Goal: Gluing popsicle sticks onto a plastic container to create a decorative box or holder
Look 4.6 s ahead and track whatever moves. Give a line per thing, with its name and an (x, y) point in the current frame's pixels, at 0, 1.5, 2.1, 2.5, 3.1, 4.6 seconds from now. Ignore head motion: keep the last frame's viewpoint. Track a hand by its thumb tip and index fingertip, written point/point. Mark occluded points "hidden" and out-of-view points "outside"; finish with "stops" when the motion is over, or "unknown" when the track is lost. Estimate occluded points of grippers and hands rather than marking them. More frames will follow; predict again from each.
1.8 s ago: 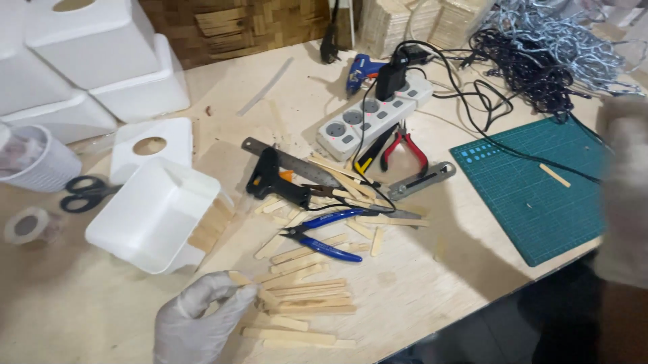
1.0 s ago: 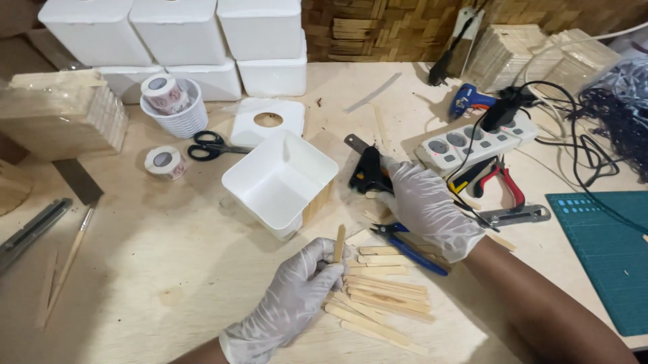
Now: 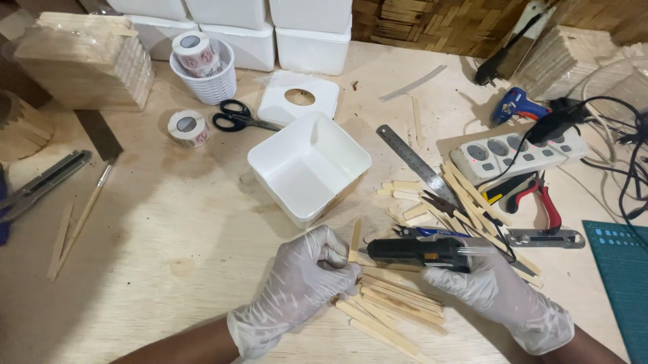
black hot glue gun: (417, 252) (417, 252) (417, 252) (418, 251) (416, 257) (420, 181)
short popsicle stick: (354, 242) (358, 250) (359, 250) (359, 252) (356, 252) (368, 249)
left hand: (361, 268)/(341, 264) (360, 279)/(347, 276) (360, 282)/(344, 278) (361, 283)/(344, 278) (360, 281)/(341, 278) (364, 269)/(361, 260)
right hand: (423, 273)/(412, 237) (419, 271)/(409, 241) (419, 268)/(408, 234) (420, 269)/(410, 234) (419, 277)/(416, 243) (424, 199)/(442, 169)

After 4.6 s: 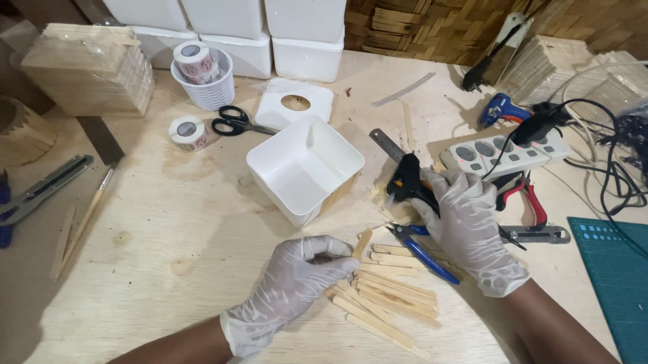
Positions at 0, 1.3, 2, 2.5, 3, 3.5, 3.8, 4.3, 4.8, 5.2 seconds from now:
white plastic container with sticks glued on: (306, 170) (340, 174) (364, 198) (366, 202) (366, 202) (365, 203) (365, 203) (363, 203) (353, 203) (355, 207)
short popsicle stick: (361, 246) (392, 238) (362, 247) (366, 246) (366, 247) (364, 249) (363, 248) (361, 249) (352, 239) (354, 245)
left hand: (357, 265)/(355, 257) (344, 232)/(344, 227) (355, 264)/(352, 233) (353, 248)/(332, 262) (357, 254)/(342, 261) (356, 252)/(331, 268) (355, 254)/(359, 238) (354, 253)/(357, 248) (343, 241)/(346, 231) (345, 246)/(331, 256)
right hand: (414, 199)/(431, 170) (406, 253)/(415, 259) (389, 262)/(388, 261) (386, 259)/(390, 268) (386, 258)/(392, 271) (386, 259)/(392, 268) (383, 263)/(392, 269) (381, 263)/(390, 266) (378, 260)/(385, 249) (380, 259)/(393, 249)

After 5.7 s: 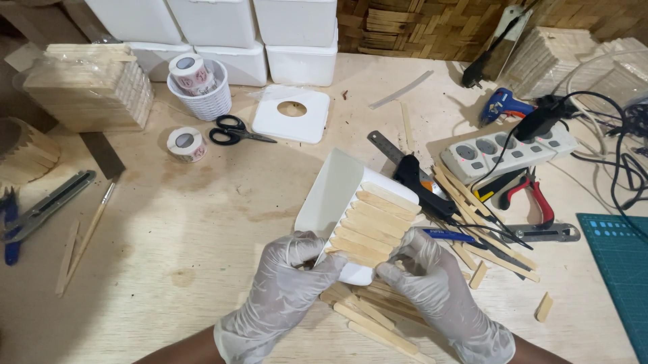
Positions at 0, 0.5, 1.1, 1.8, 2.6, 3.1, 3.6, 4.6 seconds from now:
white plastic container with sticks glued on: (355, 213) (355, 214) (354, 216) (359, 214) (290, 164) (297, 154) stops
left hand: (347, 257)/(348, 253) (354, 258)/(352, 237) (350, 252)/(352, 236) (352, 256)/(345, 253) (318, 205)/(303, 198) (341, 181)/(318, 173) (350, 204)/(345, 188) (333, 266)/(328, 250)
right hand: (378, 266)/(380, 243) (381, 265)/(392, 258) (381, 269)/(389, 258) (370, 270)/(373, 223) (409, 238)/(402, 227) (404, 238)/(411, 213) (430, 209)/(437, 195) (404, 281)/(421, 242)

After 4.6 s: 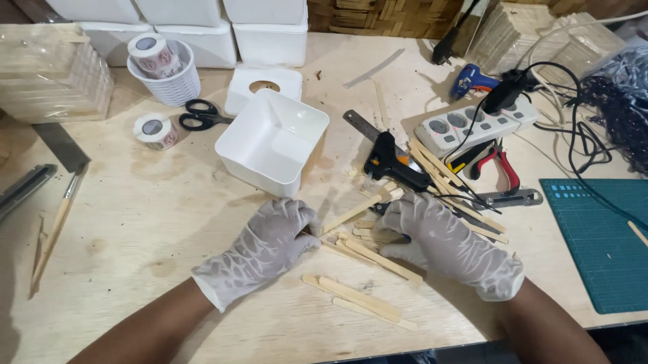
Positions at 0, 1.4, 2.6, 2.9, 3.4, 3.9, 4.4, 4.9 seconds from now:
white plastic container with sticks glued on: (272, 142) (272, 142) (272, 142) (272, 142) (306, 128) (349, 146) (359, 151) (353, 151)
long popsicle stick: (351, 213) (351, 159) (384, 229) (397, 178) (362, 186) (356, 196) (358, 189) (361, 191)
left hand: (316, 247)/(310, 232) (337, 196)/(346, 186) (378, 244)/(366, 227) (324, 166)/(323, 144) (315, 176)/(299, 146) (355, 188)/(355, 163) (357, 190)/(356, 173) (337, 181)/(338, 198)
right hand: (385, 255)/(399, 217) (403, 247)/(429, 200) (380, 249)/(375, 218) (400, 212)/(384, 219) (383, 214)/(385, 214) (388, 211)/(387, 213) (392, 207)/(390, 216) (393, 204)/(394, 212)

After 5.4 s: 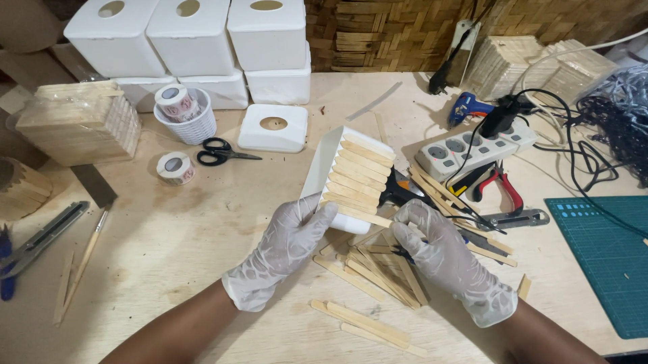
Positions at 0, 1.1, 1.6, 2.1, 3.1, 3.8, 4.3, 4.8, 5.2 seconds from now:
white plastic container with sticks glued on: (348, 178) (287, 142) (266, 141) (270, 159) (302, 175) (307, 178) (308, 180) (307, 182) (304, 183)
long popsicle stick: (360, 214) (317, 170) (305, 163) (313, 180) (343, 203) stops
blue-handled cutters: (407, 254) (407, 254) (407, 254) (401, 267) (338, 230) (349, 228) (354, 230) (358, 234) (359, 239)
left hand: (329, 213)/(333, 224) (283, 171)/(296, 173) (269, 169)/(278, 187) (276, 183)/(276, 211) (307, 216)/(301, 245) (313, 220)/(320, 237) (314, 223)/(314, 247) stops
right hand: (392, 224)/(393, 229) (417, 256)/(446, 216) (438, 285)/(460, 239) (419, 276)/(441, 255) (386, 245)/(373, 261) (383, 249)/(375, 259) (383, 252)/(377, 257) (387, 249)/(379, 252) (387, 247)/(386, 251)

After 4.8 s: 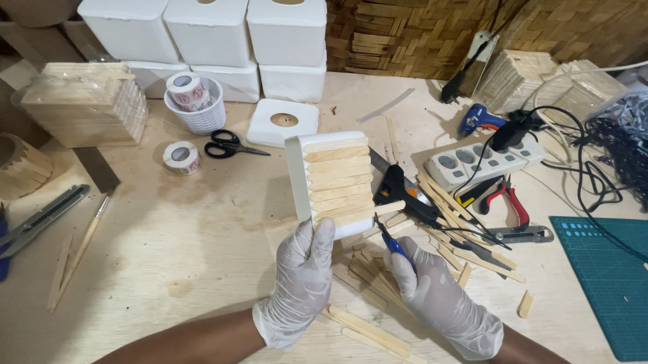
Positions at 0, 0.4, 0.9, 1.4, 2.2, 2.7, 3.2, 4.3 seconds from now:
white plastic container with sticks glued on: (330, 184) (329, 185) (320, 167) (352, 181) (302, 167) stops
long popsicle stick: (364, 212) (364, 212) (358, 198) (376, 220) (421, 185) (408, 207) (399, 254) (354, 224)
blue-handled cutters: (393, 244) (395, 244) (396, 245) (448, 208) (507, 198) (490, 203) (457, 222) (386, 247)
left hand: (329, 225)/(326, 251) (328, 224)/(329, 250) (316, 210)/(322, 229) (337, 219)/(327, 244) (314, 209)/(309, 198) (339, 200)/(345, 172) (371, 262)/(382, 282) (346, 249)/(359, 263)
right hand: (397, 256)/(387, 258) (397, 254)/(393, 258) (392, 257)/(382, 241) (418, 230)/(413, 218) (466, 199)/(469, 200) (445, 212)/(450, 213) (427, 234)/(435, 230) (393, 254)/(383, 264)

